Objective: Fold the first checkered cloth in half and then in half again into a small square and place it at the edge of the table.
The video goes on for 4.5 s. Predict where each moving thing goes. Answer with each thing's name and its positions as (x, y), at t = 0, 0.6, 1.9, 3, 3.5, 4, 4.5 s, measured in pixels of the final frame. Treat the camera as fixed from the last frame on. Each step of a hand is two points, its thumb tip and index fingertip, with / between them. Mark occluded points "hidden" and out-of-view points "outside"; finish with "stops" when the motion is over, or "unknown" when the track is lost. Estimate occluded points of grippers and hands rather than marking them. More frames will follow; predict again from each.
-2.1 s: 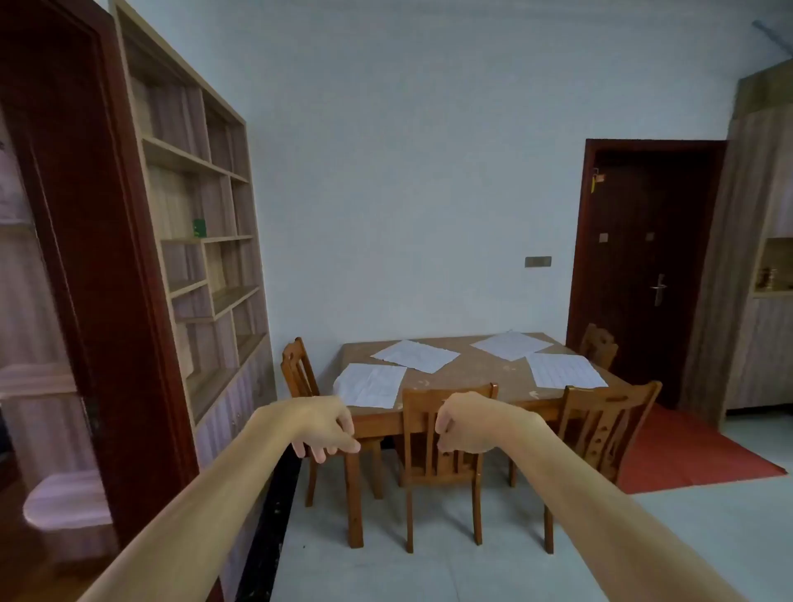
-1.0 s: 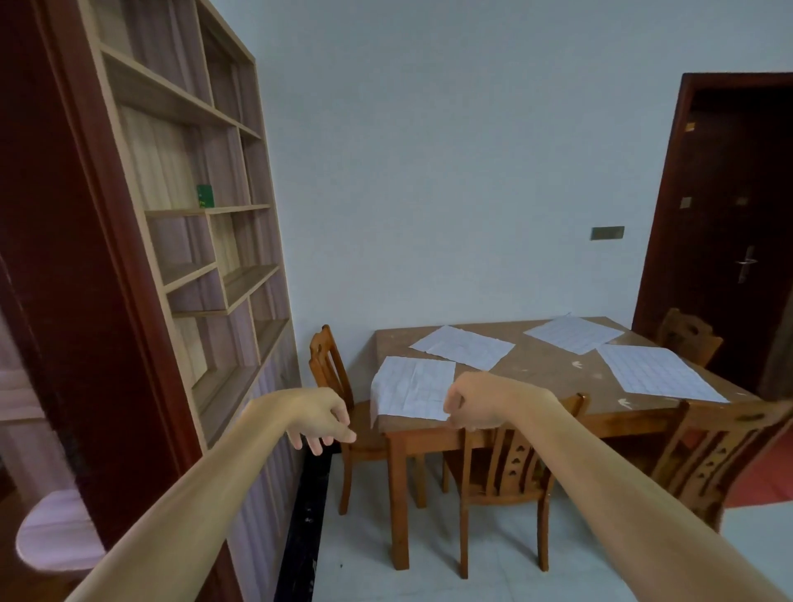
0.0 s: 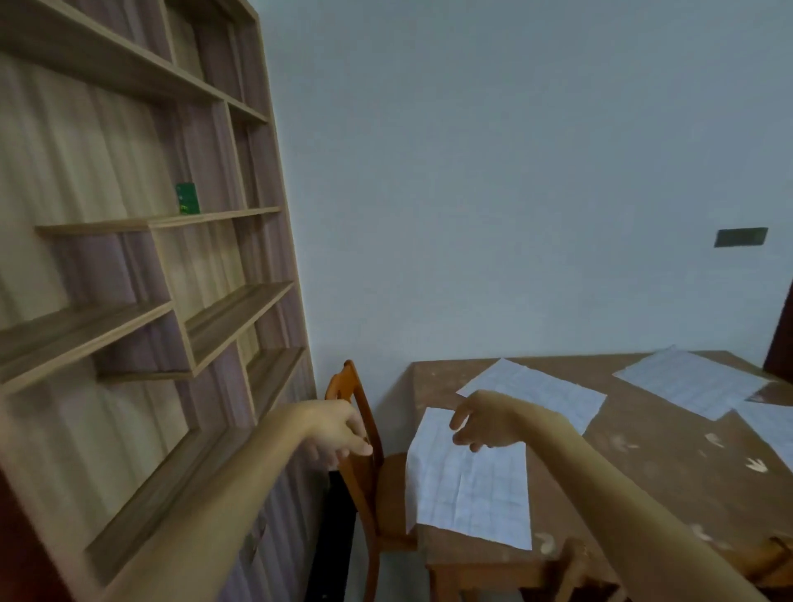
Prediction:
white checkered cloth: (471, 478) (471, 478) (471, 478) (466, 476) (461, 474) (452, 474) (455, 469)
left hand: (371, 447)/(363, 436) (392, 381)/(393, 378) (434, 430)/(431, 422) (417, 509)/(404, 509) (402, 486)/(404, 493) (376, 496)/(382, 486) (398, 447)/(399, 448)
right hand: (459, 438)/(454, 430) (440, 386)/(441, 385) (492, 441)/(492, 436) (506, 536)/(526, 517) (506, 531)/(520, 519) (523, 533)/(513, 518) (530, 472)/(531, 476)

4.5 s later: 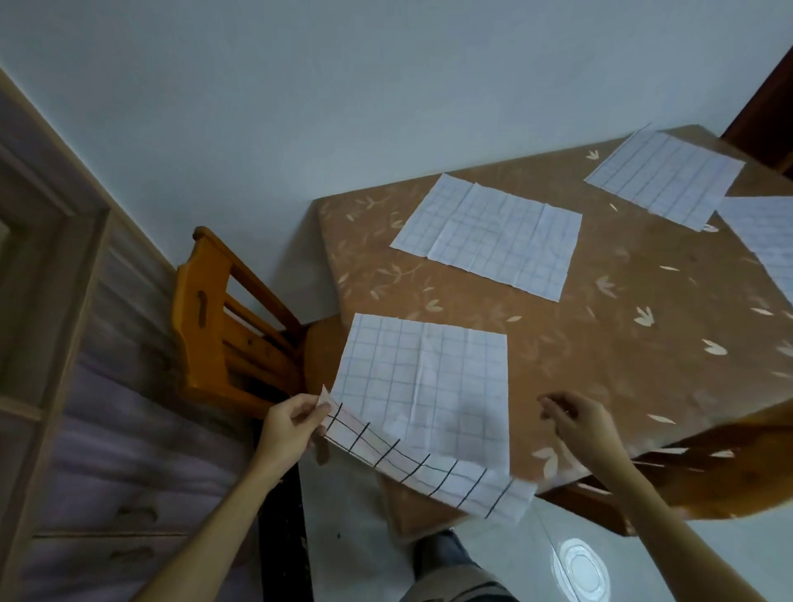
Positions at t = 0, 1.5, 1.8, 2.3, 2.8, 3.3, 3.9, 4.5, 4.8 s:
white checkered cloth: (424, 410) (428, 371) (429, 373) (431, 369) (428, 372) (433, 371) (436, 378) (420, 424) (400, 452)
left hand: (327, 408)/(328, 406) (357, 328)/(347, 315) (401, 361)/(397, 351) (381, 371)/(370, 356) (347, 403)/(343, 399) (344, 407)/(336, 397) (376, 422)/(367, 377) (411, 503)/(421, 502) (383, 537)/(395, 534)
right hand: (542, 403)/(540, 403) (513, 343)/(516, 349) (512, 335)/(513, 340) (491, 365)/(494, 362) (511, 417)/(519, 427) (525, 414)/(531, 424) (515, 434)/(523, 428) (465, 538)/(457, 495) (482, 540)/(476, 521)

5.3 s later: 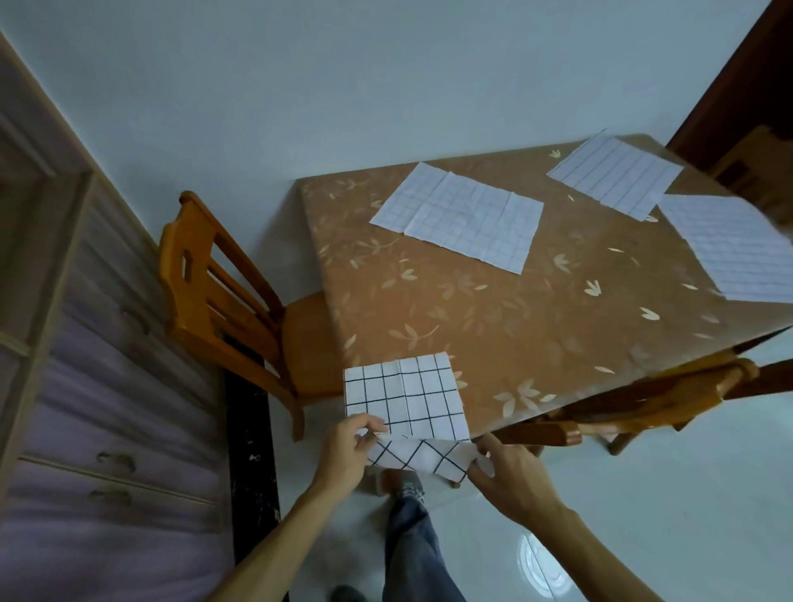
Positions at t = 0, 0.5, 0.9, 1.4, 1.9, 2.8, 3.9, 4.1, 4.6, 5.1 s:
white checkered cloth: (408, 413) (417, 405) (408, 398) (404, 391) (398, 384) (404, 385) (413, 367) (414, 371) (416, 383) (416, 387)
left hand: (368, 439)/(383, 434) (356, 402)/(355, 398) (353, 390)/(353, 386) (351, 387)/(345, 383) (347, 386)/(343, 386) (363, 402)/(349, 415) (377, 424)/(394, 408) (371, 409)/(363, 384) (378, 397)/(380, 397) (377, 393)/(373, 402)
right hand: (465, 455)/(477, 447) (469, 421)/(480, 394) (456, 387)/(463, 373) (448, 372)/(454, 358) (434, 396)/(433, 377) (423, 421)/(422, 389) (439, 402)/(425, 394) (449, 412)/(429, 401) (459, 405)/(452, 404) (458, 402)/(468, 400)

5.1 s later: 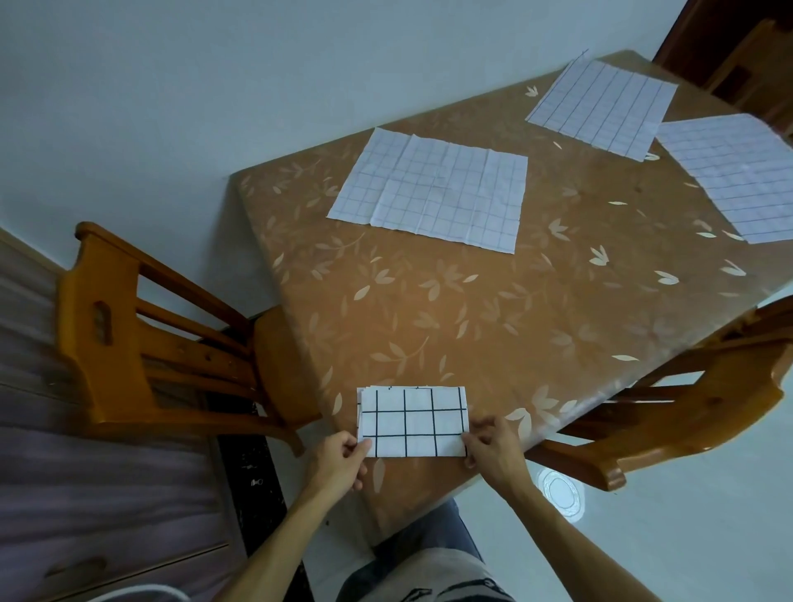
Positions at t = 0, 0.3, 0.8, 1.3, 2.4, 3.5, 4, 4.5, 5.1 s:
white checkered cloth: (413, 422) (410, 424) (411, 424) (411, 422) (426, 414) (425, 435) (424, 417) stops
left hand: (368, 440)/(365, 452) (369, 439)/(358, 460) (394, 483)/(404, 447) (394, 452)/(399, 412) (395, 464)/(416, 435) (385, 458)/(398, 441) (389, 430)/(386, 413) (394, 425)/(384, 395) (393, 452)/(406, 417)
right hand: (465, 432)/(477, 426) (465, 429)/(474, 427) (464, 428)/(469, 429) (416, 449)/(417, 412) (468, 423)/(469, 431) (459, 479)/(436, 441) (447, 430)/(451, 406) (446, 428)/(458, 398) (413, 437)/(413, 404)

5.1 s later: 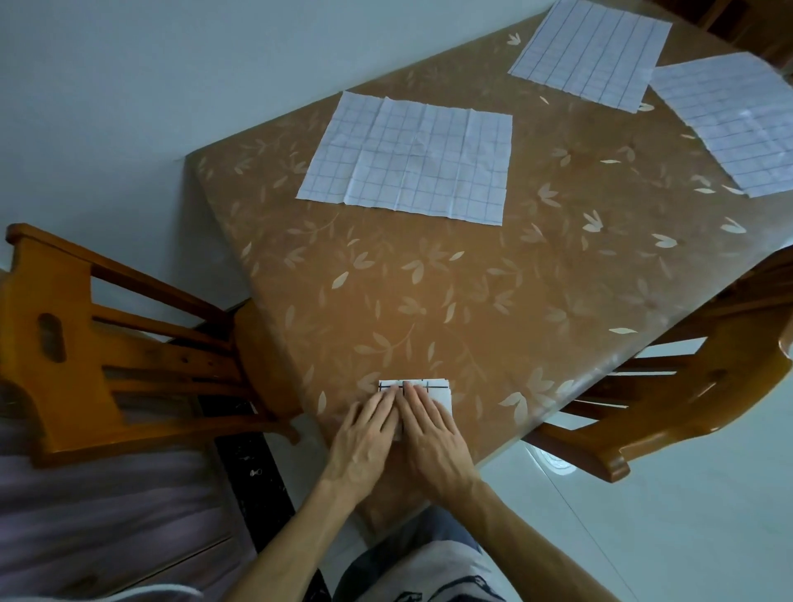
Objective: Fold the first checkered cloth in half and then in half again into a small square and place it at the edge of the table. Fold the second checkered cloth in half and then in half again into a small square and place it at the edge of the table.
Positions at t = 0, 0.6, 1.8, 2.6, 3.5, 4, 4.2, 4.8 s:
white checkered cloth: (415, 406) (414, 409) (399, 394) (399, 403) (401, 404) (405, 400) (406, 401) (393, 404)
left hand: (384, 449)/(396, 411) (382, 431)/(383, 394) (387, 422)/(382, 390) (374, 395)/(365, 381) (375, 434)/(377, 401) (384, 440)/(377, 406) (382, 420)/(380, 399) (436, 312)/(445, 313)
right hand: (403, 434)/(401, 398) (441, 425)/(449, 394) (395, 425)/(395, 387) (426, 405)/(424, 376) (399, 422)/(409, 384) (435, 419)/(432, 392) (437, 404)/(435, 383) (518, 308)/(502, 308)

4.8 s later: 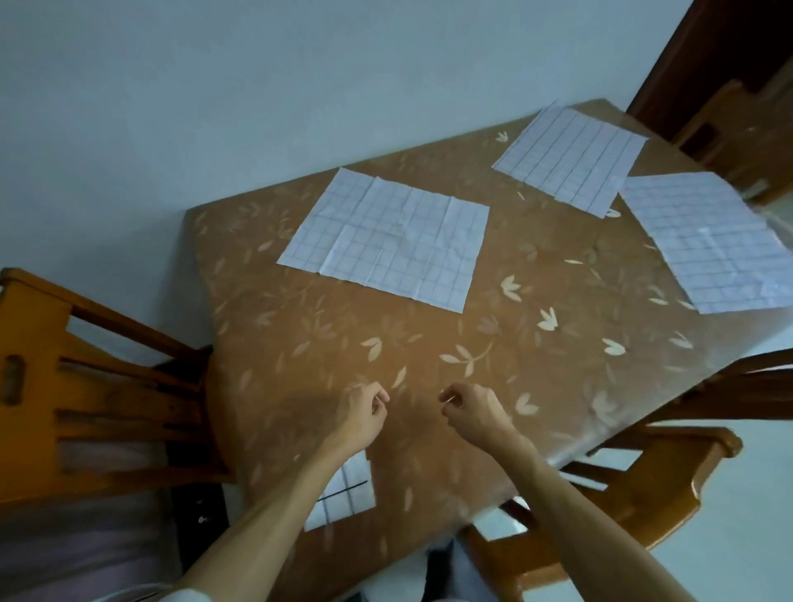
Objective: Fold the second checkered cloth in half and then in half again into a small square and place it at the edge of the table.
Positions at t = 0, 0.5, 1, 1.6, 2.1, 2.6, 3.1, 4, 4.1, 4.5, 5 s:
white checkered cloth: (390, 238) (394, 237) (406, 249) (434, 324) (458, 382) (480, 411) (476, 382) (463, 366) (463, 371) (465, 375) (465, 377)
left hand: (375, 400)/(386, 401) (473, 302)/(463, 285) (463, 315)/(465, 314) (423, 376)/(428, 388) (420, 458)/(416, 455) (445, 526)/(428, 488) (416, 427)/(408, 413) (438, 430)/(401, 429) (439, 432)/(403, 434) (434, 448)/(423, 457) (434, 459)/(430, 458)
right hand: (453, 406)/(440, 402) (499, 303)/(498, 310) (515, 307)/(501, 288) (537, 389)/(532, 379) (570, 441)/(563, 435) (603, 422)/(610, 425) (611, 408)/(595, 392) (576, 364)/(563, 356) (573, 373)/(565, 366) (567, 369)/(574, 381) (575, 371)/(575, 381)

